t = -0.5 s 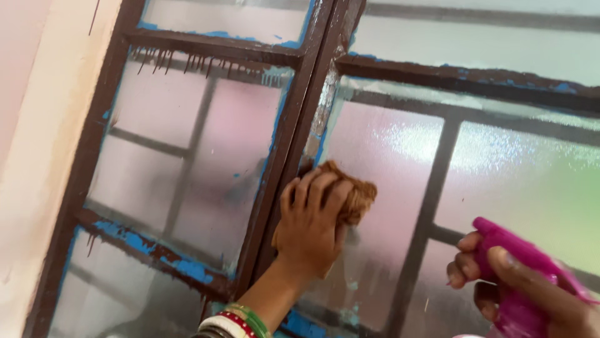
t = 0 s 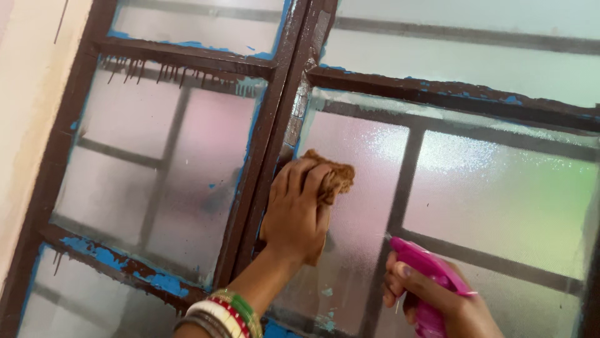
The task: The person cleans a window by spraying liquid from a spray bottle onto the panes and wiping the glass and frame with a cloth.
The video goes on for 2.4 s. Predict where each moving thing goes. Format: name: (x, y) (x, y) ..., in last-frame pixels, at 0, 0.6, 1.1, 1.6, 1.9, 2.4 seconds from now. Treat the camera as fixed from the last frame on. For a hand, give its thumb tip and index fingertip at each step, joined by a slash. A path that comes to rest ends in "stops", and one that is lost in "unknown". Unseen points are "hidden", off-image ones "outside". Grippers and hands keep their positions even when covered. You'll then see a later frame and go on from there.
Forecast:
brown cleaning cloth: (321, 186) (376, 252) (374, 178) (343, 192) (309, 215) (367, 229)
pink spray bottle: (431, 299) (479, 321) outside (449, 313) (406, 323) (450, 323)
left hand: (328, 199)/(328, 165) (376, 257)/(385, 228) (390, 195)/(388, 166) (340, 228)/(360, 196) (313, 226)/(316, 192) (377, 251)/(384, 220)
right hand: (396, 269)/(395, 269) (464, 256)/(450, 255) (515, 287)/(495, 282) (442, 249)/(424, 242) (389, 257)/(375, 253) (422, 263)/(416, 251)

